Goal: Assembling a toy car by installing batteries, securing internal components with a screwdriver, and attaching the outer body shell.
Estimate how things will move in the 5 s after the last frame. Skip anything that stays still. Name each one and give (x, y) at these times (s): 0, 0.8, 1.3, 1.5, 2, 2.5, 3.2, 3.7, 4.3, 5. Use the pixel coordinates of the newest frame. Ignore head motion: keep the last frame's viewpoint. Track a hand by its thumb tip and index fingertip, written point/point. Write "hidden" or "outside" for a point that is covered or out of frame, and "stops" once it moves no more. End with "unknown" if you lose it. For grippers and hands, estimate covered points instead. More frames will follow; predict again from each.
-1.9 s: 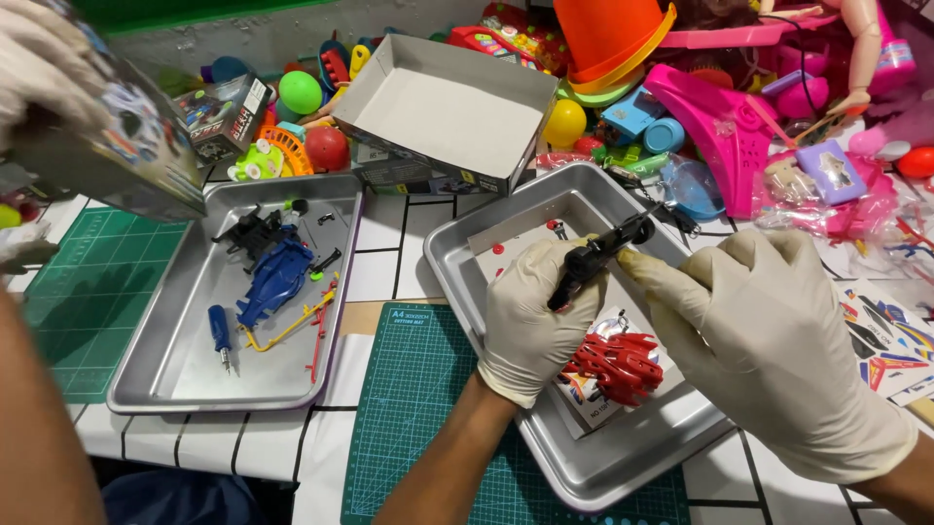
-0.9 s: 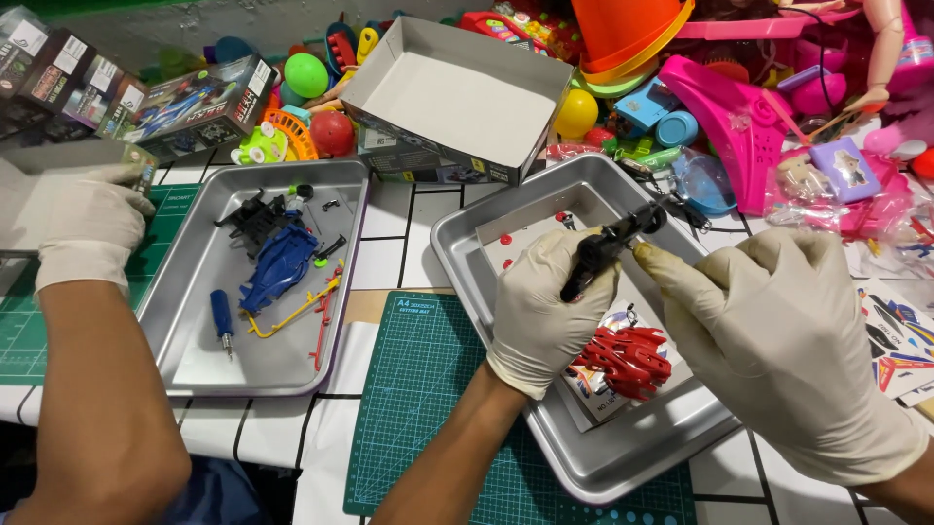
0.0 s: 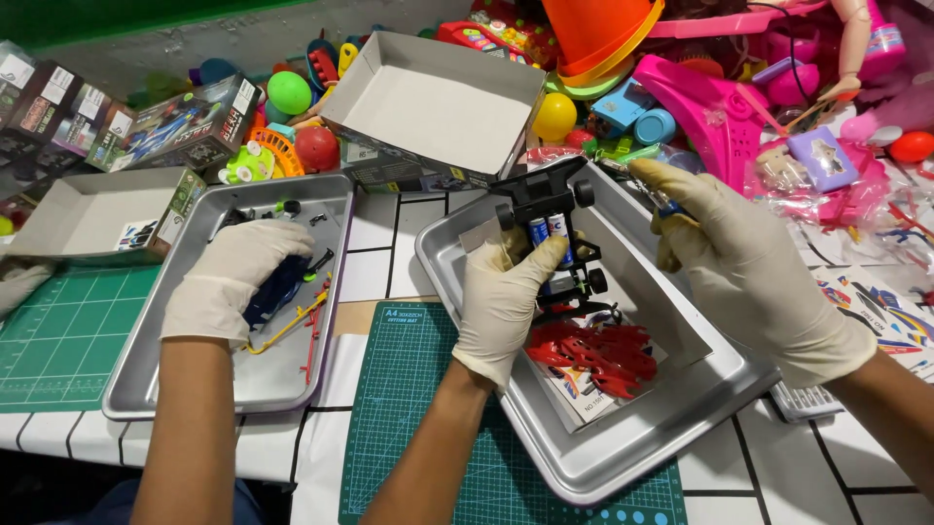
black toy car chassis: (549, 236) (509, 225) (531, 232) (564, 237) (592, 251) (586, 257) (561, 240) (590, 243) (614, 259) (611, 260)
blue-handled screwdriver: (670, 210) (696, 285) (713, 334) stops
blue and white AA battery: (559, 235) (515, 221) (540, 226) (575, 236) (605, 255) (601, 249) hidden hidden hidden hidden
blue and white AA battery: (540, 236) (500, 224) (521, 226) (555, 236) (586, 248) (580, 251) (551, 239) (582, 244) (609, 263) (608, 278)
left hand: (562, 238)/(565, 222) (514, 224)/(515, 210) (534, 230)/(537, 222) (570, 241)/(572, 226) (597, 254)/(605, 223) (588, 254)/(598, 240) (556, 243)/(563, 231) (589, 251)/(597, 222) (603, 264)/(618, 229) (597, 260)/(615, 226)
right hand: (679, 225)/(642, 169) (630, 285)/(605, 227) (663, 257)/(644, 224) (629, 264)/(627, 219) (617, 282)/(611, 228) (626, 277)/(609, 265) (665, 290)/(685, 293) (623, 261)/(642, 215) (612, 292)/(627, 241) (618, 280)/(646, 250)

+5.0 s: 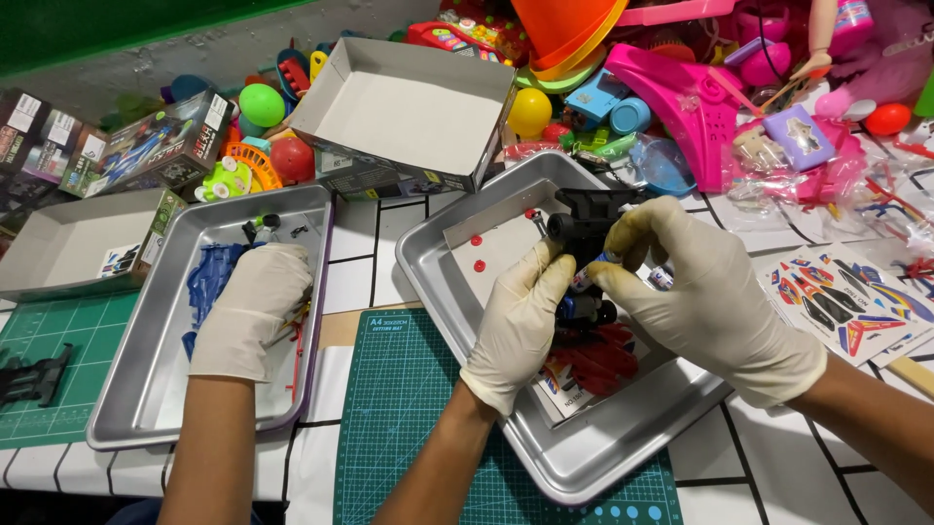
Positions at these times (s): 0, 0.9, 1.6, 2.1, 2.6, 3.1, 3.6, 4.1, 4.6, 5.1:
black toy car chassis: (587, 255) (547, 240) (462, 220) (458, 222) (479, 228) (493, 234) (537, 238) (550, 256) (541, 241) (530, 241)
blue and white AA battery: (587, 273) hidden hidden hidden (660, 289) (660, 289) hidden hidden hidden hidden
small black plastic clip: (539, 225) (539, 225) (539, 225) (539, 225) (566, 217) (557, 208) (544, 212) (534, 215) stops
left hand: (571, 257)/(589, 221) (531, 240)/(538, 217) (443, 219)/(445, 208) (429, 214)/(423, 209) (465, 212)/(465, 198) (481, 229)/(459, 215) (530, 251)/(509, 217) (522, 242)/(543, 211) (512, 230)/(528, 205) (503, 227)/(509, 202)
right hand: (596, 274)/(621, 243) (623, 240)/(616, 220) (613, 275)/(606, 265) (585, 256)/(582, 244) (570, 240)/(582, 220) (594, 209)/(562, 204) (569, 221)/(556, 208) (555, 214)/(543, 210) (569, 205)/(546, 202) (566, 223)/(546, 204)

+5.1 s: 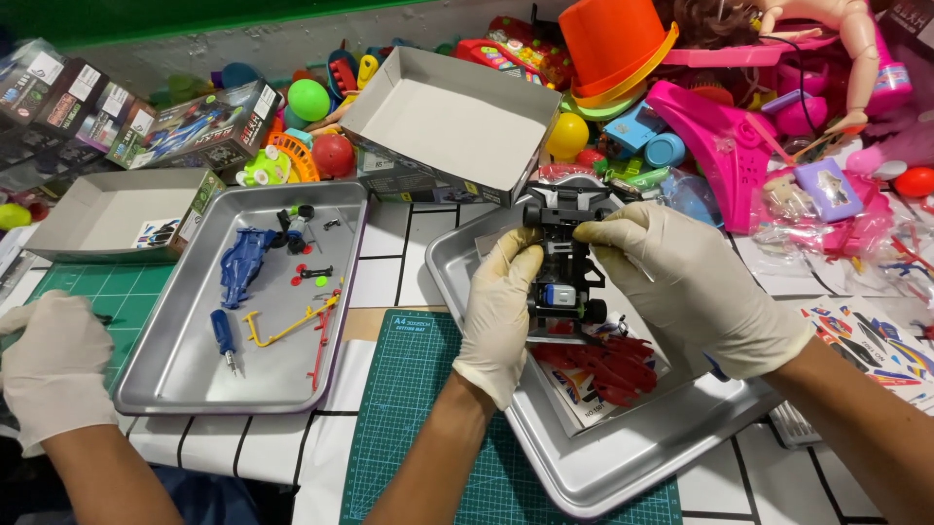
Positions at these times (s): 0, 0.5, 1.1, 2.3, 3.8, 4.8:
black toy car chassis: (562, 262) (563, 256) (567, 264) (502, 232) (473, 216) (536, 240)
red car body shell: (598, 366) (598, 366) (598, 366) (598, 363) (545, 229) (538, 229)
left hand: (537, 246)/(544, 223) (540, 247)/(542, 226) (533, 247)/(533, 224) (512, 227)/(484, 202) (475, 221)/(484, 190) (548, 248)/(542, 203)
right hand: (599, 249)/(583, 229) (589, 256)/(583, 235) (583, 252)/(616, 157) (585, 342)/(577, 314) (571, 251)/(565, 165) (558, 253)/(573, 169)

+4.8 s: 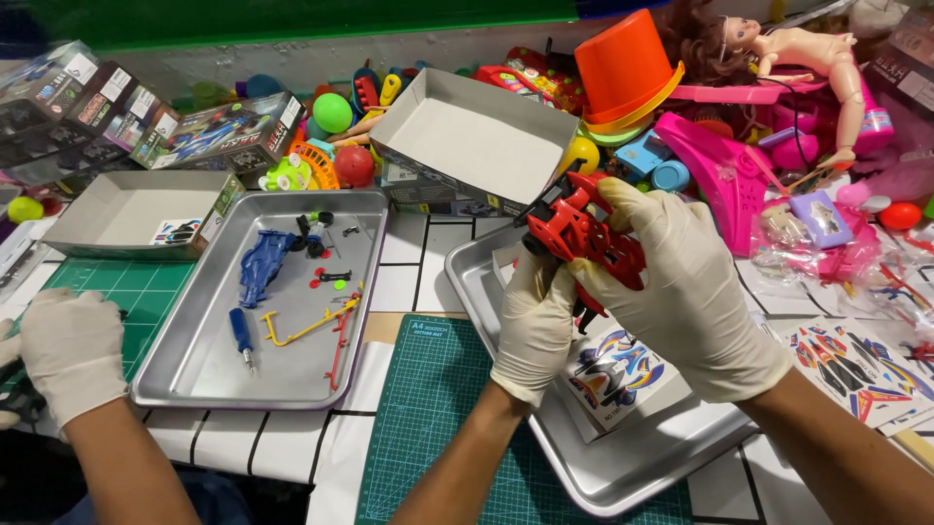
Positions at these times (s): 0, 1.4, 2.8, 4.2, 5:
black toy car chassis: (562, 251) (580, 250) (554, 262) (486, 235) (507, 239)
red car body shell: (587, 233) (603, 223) (564, 244) (490, 221) (503, 226)
left hand: (574, 259)/(567, 217) (583, 264)/(603, 231) (554, 244)/(560, 230) (498, 226)/(476, 212) (502, 222)/(502, 222)
right hand: (584, 263)/(606, 185) (599, 244)/(622, 172) (580, 280)/(577, 203) (595, 319)/(576, 304) (616, 290)/(594, 266)

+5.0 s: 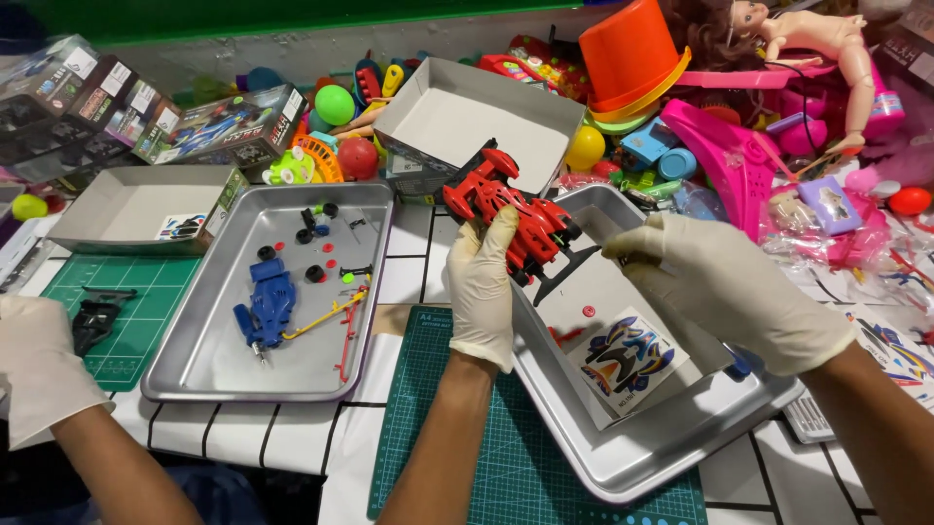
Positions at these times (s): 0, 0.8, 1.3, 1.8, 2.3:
right hand: (623, 275)/(601, 252) (565, 249)/(573, 247) (575, 237)/(576, 247) (573, 223)/(582, 232) (566, 227)/(581, 230)

